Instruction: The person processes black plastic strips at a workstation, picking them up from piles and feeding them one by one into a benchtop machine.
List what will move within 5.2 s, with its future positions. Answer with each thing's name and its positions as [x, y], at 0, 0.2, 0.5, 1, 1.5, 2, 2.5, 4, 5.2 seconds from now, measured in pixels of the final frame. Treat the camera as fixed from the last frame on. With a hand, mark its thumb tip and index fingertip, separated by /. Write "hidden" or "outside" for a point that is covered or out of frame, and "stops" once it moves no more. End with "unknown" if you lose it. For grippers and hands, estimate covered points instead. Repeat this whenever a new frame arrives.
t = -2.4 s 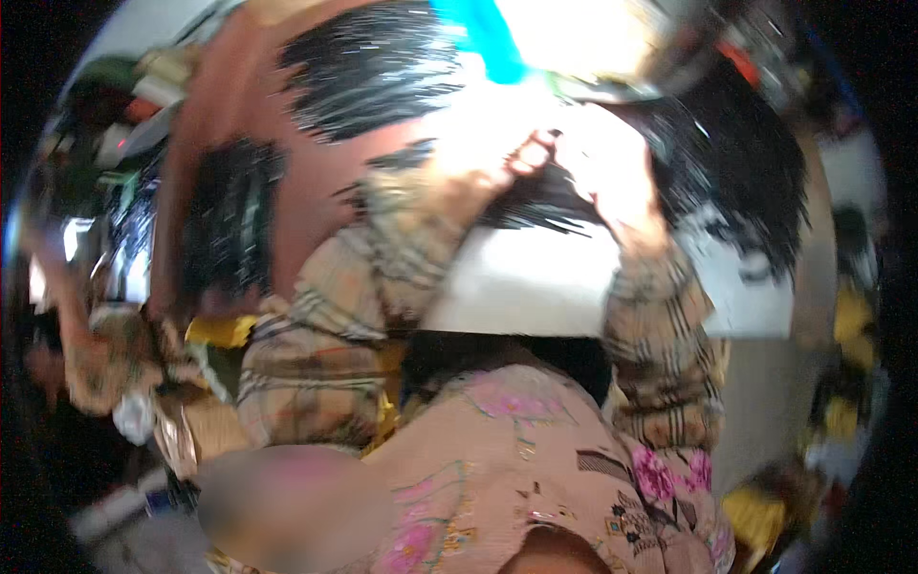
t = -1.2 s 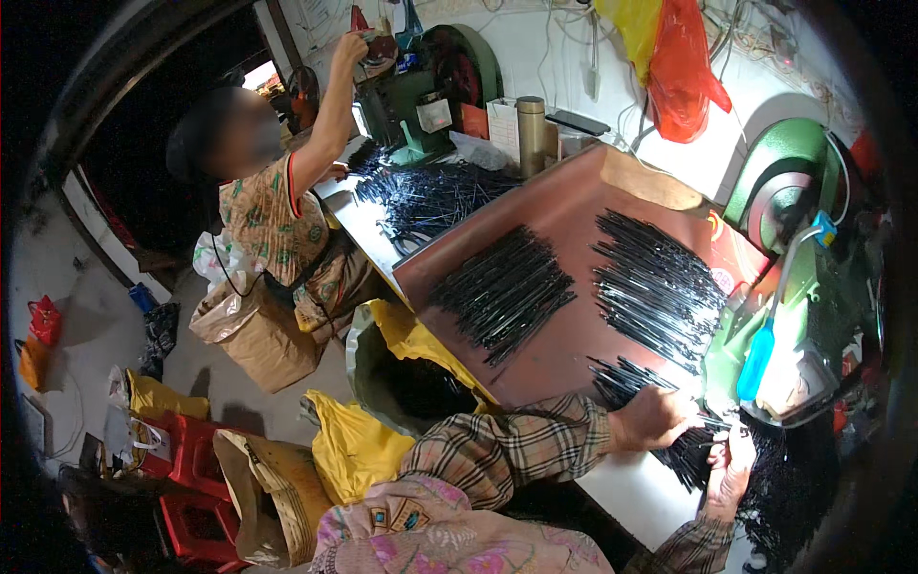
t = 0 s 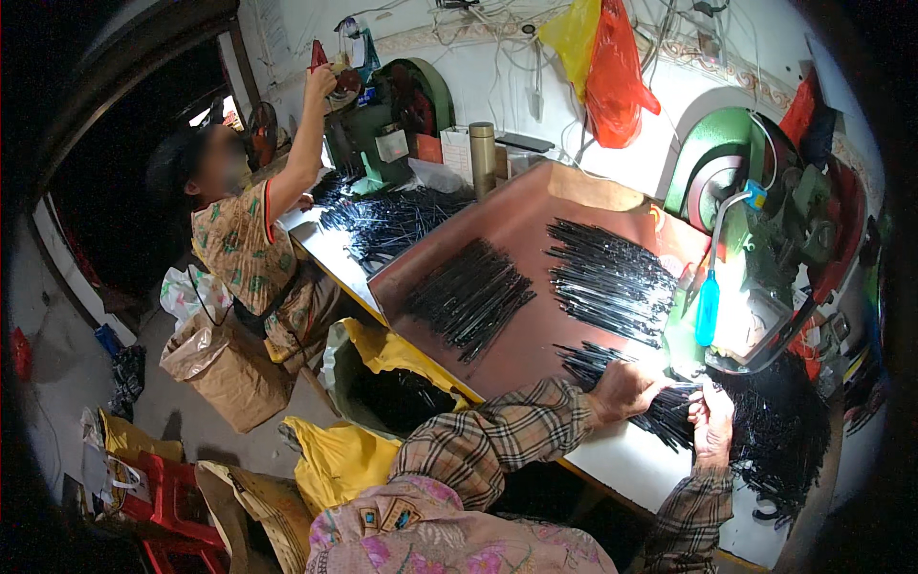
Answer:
left hand: [664, 383]/[659, 385] [662, 383]/[654, 385] [652, 378]/[649, 379] [710, 428]/[729, 365] [669, 353]/[733, 342] [662, 319]/[734, 312] [663, 315]/[736, 305] [699, 298]/[767, 319] [551, 250]/[685, 273]
right hand: [711, 383]/[704, 390] [710, 381]/[704, 389] [712, 390]/[706, 396] [705, 389]/[695, 394] [713, 398]/[707, 386] [714, 410]/[688, 327] [768, 398]/[788, 354] [699, 402]/[686, 403] [704, 407]/[696, 409]

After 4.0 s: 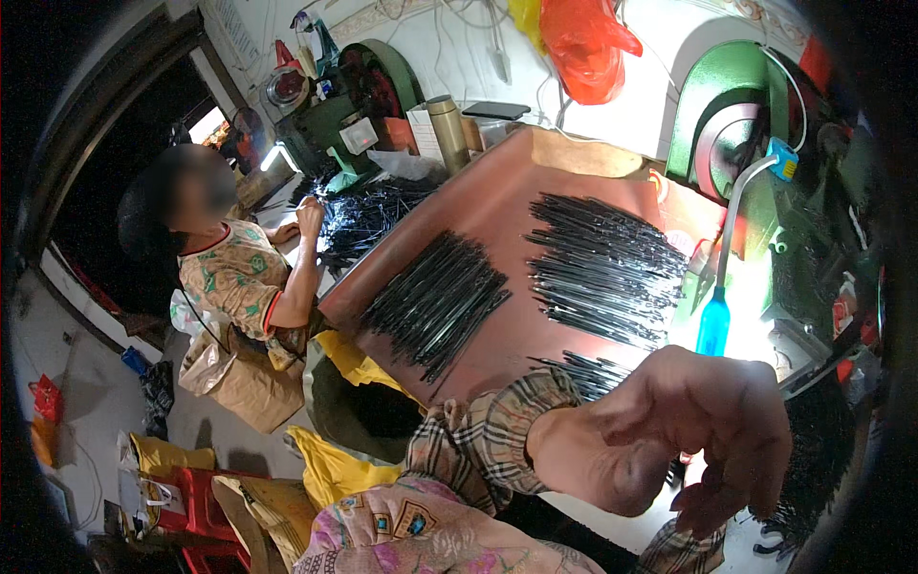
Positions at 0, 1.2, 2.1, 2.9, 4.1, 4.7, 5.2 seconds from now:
left hand: [619, 458]/[777, 446] [332, 370]/[598, 406] [375, 303]/[624, 363] [405, 332]/[641, 372] [295, 568]/[219, 523] outside outside
right hand: [711, 416]/[696, 415] [717, 419]/[708, 420] [714, 433]/[721, 407] [721, 409]/[706, 416] [716, 408]/[707, 417] [719, 417]/[710, 421] [723, 417]/[714, 422]

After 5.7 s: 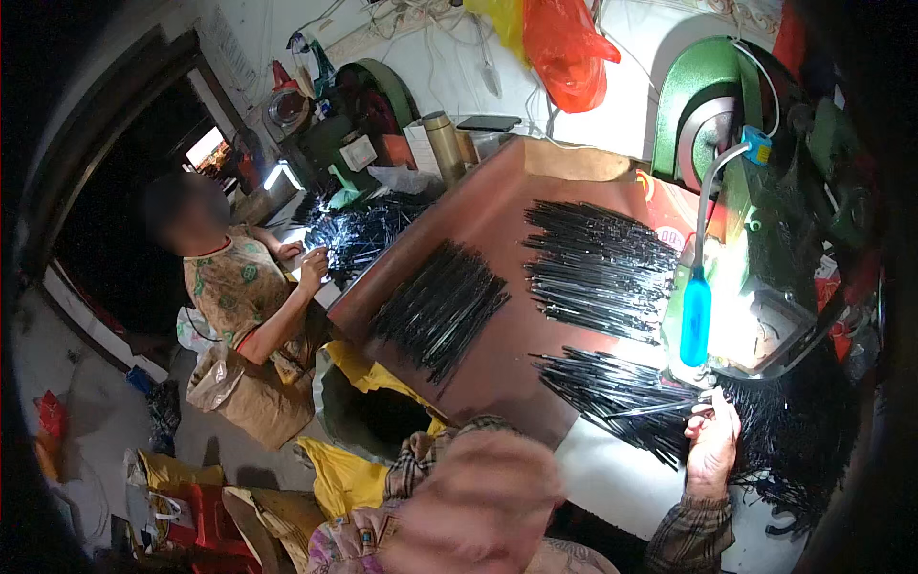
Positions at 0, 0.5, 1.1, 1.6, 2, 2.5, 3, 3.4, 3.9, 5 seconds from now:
bunch of black plastic strips: [657, 409] [679, 398] [675, 387] [674, 383] [672, 380] [672, 380] [673, 376] [671, 367] hidden hidden
left hand: [461, 561]/[433, 532] [652, 413]/[664, 387] [658, 384]/[652, 378] [658, 389]/[662, 381] [658, 380]/[663, 369] [657, 380]/[656, 381] [669, 375]/[670, 374] [679, 359]/[676, 352] [681, 356]/[676, 350] [656, 359]/[660, 348]
right hand: [718, 386]/[710, 395] [728, 384]/[719, 387] [731, 389]/[724, 387] [710, 399]/[714, 383] [712, 388]/[702, 384] [714, 385]/[705, 380] [722, 381]/[713, 384] [727, 370]/[721, 366] [730, 373]/[725, 365] [714, 386]/[711, 382]

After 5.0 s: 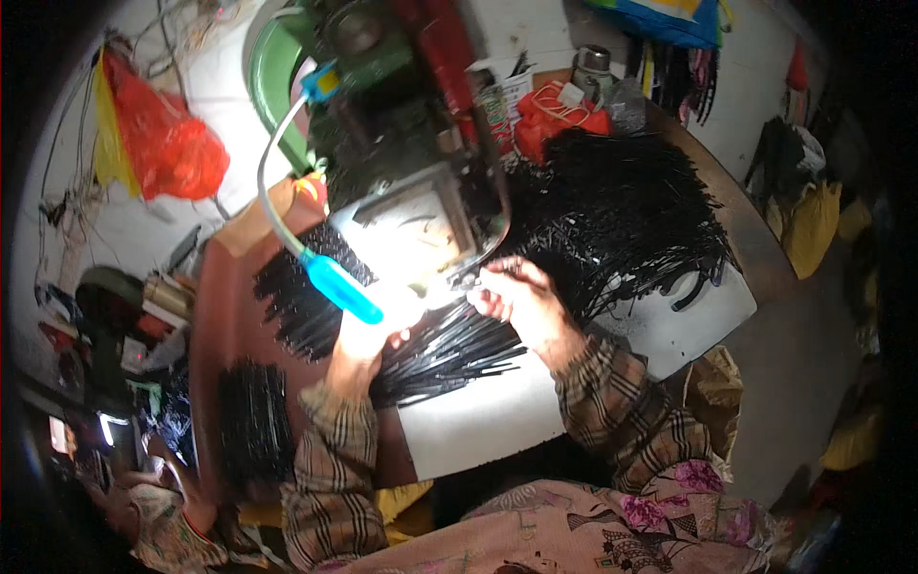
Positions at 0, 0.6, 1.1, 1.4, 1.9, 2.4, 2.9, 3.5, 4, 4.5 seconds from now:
bunch of black plastic strips: hidden [443, 374] [452, 391] [466, 388] [473, 392] [485, 391] [501, 385] [518, 378] [468, 366] [449, 367]
thin black plastic strip: hidden hidden hidden hidden hidden hidden hidden hidden [525, 350] [487, 365]
left hand: [414, 311]/[416, 296] [402, 325]/[408, 316] [436, 369]/[423, 333] [456, 364]/[444, 332] [469, 365]/[464, 336] [491, 353]/[481, 320] [508, 356]/[503, 325] [518, 343]/[519, 312] [469, 311]/[468, 296] [458, 320]/[458, 316]
right hand: [499, 275]/[496, 273] [502, 367]/[504, 360] [571, 250]/[578, 242] [577, 244]/[578, 242] [587, 242]/[591, 238] [648, 216]/[648, 206] [654, 247]/[654, 237] [607, 261]/[590, 257] [483, 293]/[488, 304] [472, 293]/[467, 295]

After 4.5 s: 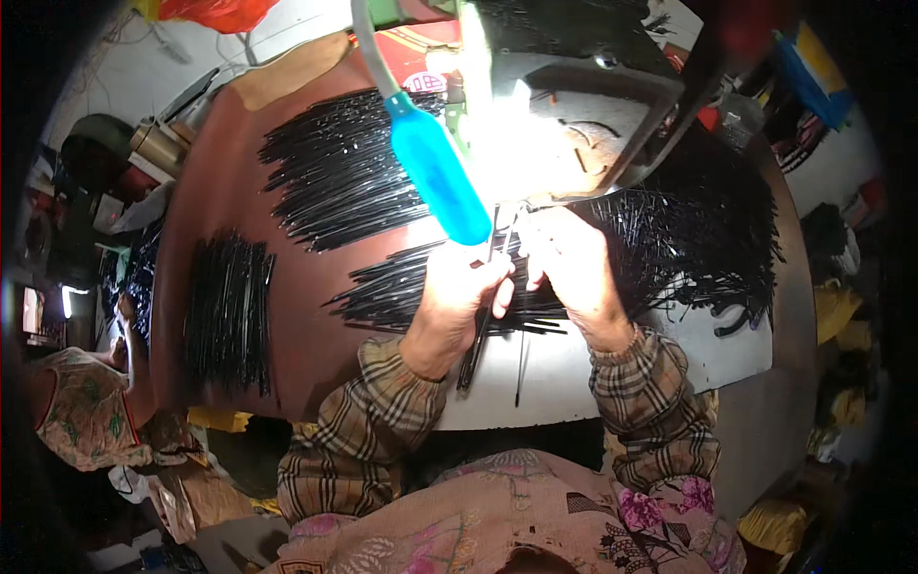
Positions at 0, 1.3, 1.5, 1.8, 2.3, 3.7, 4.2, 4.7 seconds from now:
bunch of black plastic strips: [483, 313] [499, 314] [498, 321] [494, 318] [496, 308] [511, 319] hidden hidden
thin black plastic strip: [524, 323] [535, 317] [537, 324] [541, 324] [518, 318] [542, 319] hidden hidden
left hand: [511, 263]/[510, 257] [521, 254]/[525, 257] [520, 262]/[527, 243] [503, 299]/[514, 295] [507, 306]/[518, 301] [520, 297]/[531, 288] [369, 309]/[374, 292] [236, 313]/[218, 283]
right hand: [533, 237]/[524, 236] [534, 224]/[525, 223] [539, 221]/[526, 224] [532, 220]/[530, 227] [539, 241]/[528, 242] [552, 234]/[536, 236] [527, 248]/[518, 262] [592, 241]/[581, 238]

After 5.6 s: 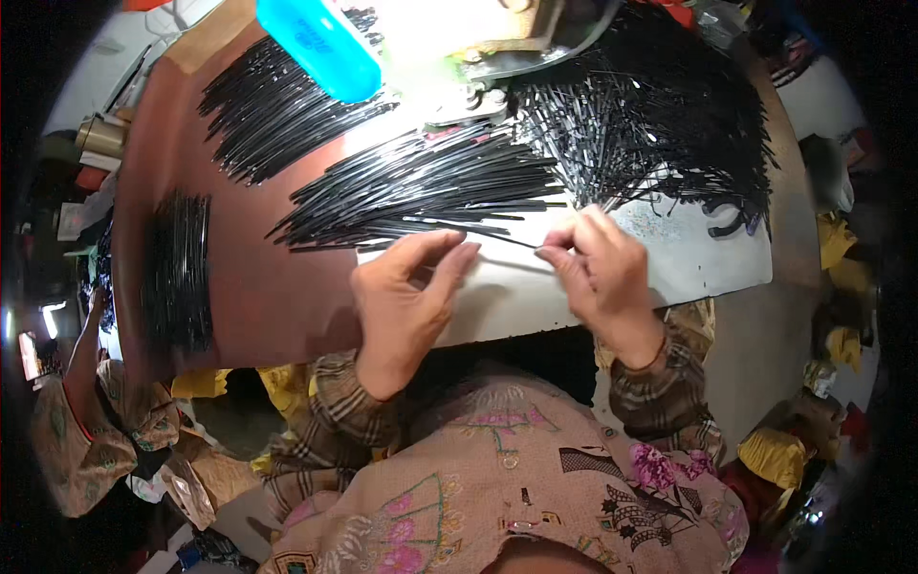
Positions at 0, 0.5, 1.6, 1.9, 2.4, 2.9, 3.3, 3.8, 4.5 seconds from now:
black plastic strip: [480, 234] [436, 219] [457, 146] [471, 152] [467, 161] [460, 141] [462, 107] stops
left hand: [456, 247]/[456, 246] [436, 234]/[443, 204] [448, 169]/[452, 172] [466, 175]/[466, 165] [459, 182]/[458, 166] [455, 158]/[460, 156] [452, 122]/[448, 134] [435, 119]/[449, 95] [434, 113]/[438, 86]
right hand: [548, 247]/[563, 244] [611, 183]/[614, 181] [527, 169]/[535, 176] [531, 158]/[521, 145] [528, 162]/[509, 143] [505, 143]/[497, 142] [501, 108]/[490, 104] [504, 104]/[494, 100] [518, 109]/[504, 105]

